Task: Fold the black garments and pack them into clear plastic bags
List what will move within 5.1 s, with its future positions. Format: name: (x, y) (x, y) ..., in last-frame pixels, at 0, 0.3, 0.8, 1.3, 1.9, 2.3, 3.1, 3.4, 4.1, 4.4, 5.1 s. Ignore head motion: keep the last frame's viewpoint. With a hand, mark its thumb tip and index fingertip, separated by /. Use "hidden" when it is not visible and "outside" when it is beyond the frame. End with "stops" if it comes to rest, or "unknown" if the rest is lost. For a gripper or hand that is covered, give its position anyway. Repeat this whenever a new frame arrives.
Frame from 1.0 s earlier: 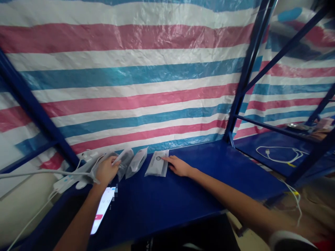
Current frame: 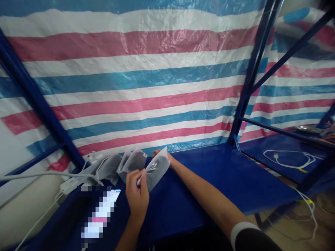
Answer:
frosted plastic bag with white label: (156, 169) (163, 151) (166, 152) (168, 153) stops
left hand: (143, 174)/(144, 172) (156, 153)/(158, 152) (162, 160)/(164, 157) (169, 165)/(170, 159) (169, 164)/(172, 159) (169, 162)/(172, 160) (169, 163)/(172, 163) (168, 163)/(172, 162) (168, 163)/(172, 161) (168, 162)/(172, 162) (167, 160)/(170, 160)

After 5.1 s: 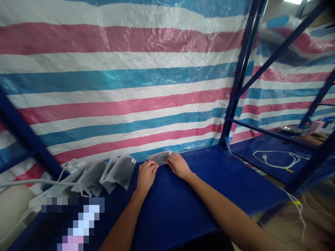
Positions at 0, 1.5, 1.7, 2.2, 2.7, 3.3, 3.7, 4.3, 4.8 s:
frosted plastic bag with white label: (160, 158) (166, 165) (166, 166) (159, 167) (157, 169) (152, 167) (152, 167) (151, 168) (153, 175)
black garment with red logo: hidden hidden hidden (173, 167) (178, 154) (164, 171) (164, 171) (163, 168) (164, 165)
left hand: (157, 166)/(160, 166) (156, 162)/(160, 167) (156, 163)/(158, 171) (150, 163)/(151, 171) (159, 172)/(161, 165) (160, 178)/(165, 174) (161, 178)/(165, 171) (165, 181)/(166, 171) (170, 185)/(166, 172)
right hand: (168, 163)/(166, 163) (165, 167)/(163, 165) (165, 168)/(162, 165) (169, 162)/(168, 164) (178, 159)/(182, 149) (165, 187)/(161, 163) (166, 184)/(161, 164) (167, 175)/(163, 161) (167, 171)/(165, 159)

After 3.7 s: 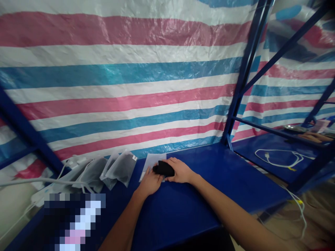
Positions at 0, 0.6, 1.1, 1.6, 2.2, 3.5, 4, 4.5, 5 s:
frosted plastic bag with white label: (152, 165) (152, 166) (153, 173) (154, 192) (154, 181) (152, 178) stops
black garment with red logo: (164, 169) (164, 165) (165, 162) (165, 163) (176, 154) (160, 161) (164, 162) (166, 161) (182, 161)
left hand: (161, 176)/(165, 169) (165, 178)/(167, 168) (170, 183)/(167, 170) (173, 206)/(170, 188) (166, 175)/(163, 164) (166, 169)/(157, 155) (169, 172)/(160, 155) (164, 167)/(163, 160) (159, 162)/(156, 157)
right hand: (166, 182)/(161, 161) (168, 172)/(164, 159) (168, 168)/(165, 156) (167, 170)/(165, 156) (176, 151)/(175, 150) (168, 162)/(163, 155) (166, 161)/(160, 160) (170, 157)/(166, 158) (196, 147)/(195, 148)

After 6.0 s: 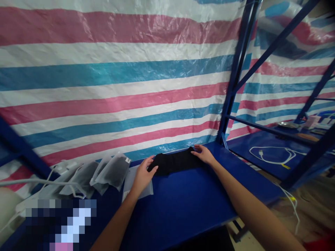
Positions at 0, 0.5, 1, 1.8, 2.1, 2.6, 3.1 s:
frosted plastic bag with white label: (137, 183) (137, 183) (137, 183) (137, 183) (137, 183) (134, 189) (136, 200)
black garment with red logo: (175, 162) (175, 169) (173, 168) (181, 177) (176, 173) (177, 165) (178, 164)
left hand: (157, 166)/(154, 156) (150, 168)/(158, 173) (162, 178)/(162, 168) (169, 195)/(174, 182) (166, 184)/(169, 173) (153, 189)/(151, 177) (166, 179)/(172, 174)
right hand: (191, 152)/(192, 147) (202, 143)/(196, 150) (189, 155)/(189, 150) (190, 157)/(190, 159) (182, 175)/(178, 167) (176, 168)/(175, 160) (171, 154)/(169, 153)

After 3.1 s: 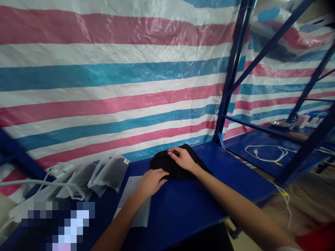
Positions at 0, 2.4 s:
left hand: (165, 180)/(171, 175) (155, 169)/(156, 162)

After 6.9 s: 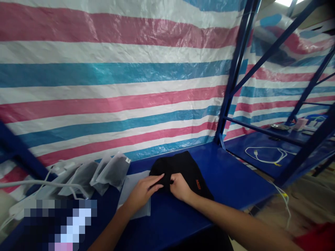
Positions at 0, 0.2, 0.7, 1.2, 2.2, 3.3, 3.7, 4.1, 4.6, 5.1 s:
left hand: (161, 186)/(166, 175) (159, 194)/(163, 171) (151, 187)/(161, 181) (158, 199)/(166, 194) (166, 193)/(174, 187) (151, 173)/(152, 167) (150, 173)/(153, 169) (168, 203)/(172, 192) (171, 200)/(178, 195) (168, 204)/(178, 197)
right hand: (164, 185)/(163, 189) (164, 182)/(161, 182) (173, 199)/(168, 186) (199, 204)/(196, 198) (163, 160)/(162, 157) (178, 187)/(171, 184) (183, 184)/(180, 185) (185, 188)/(182, 186) (182, 202)/(174, 194) (182, 201)/(175, 196)

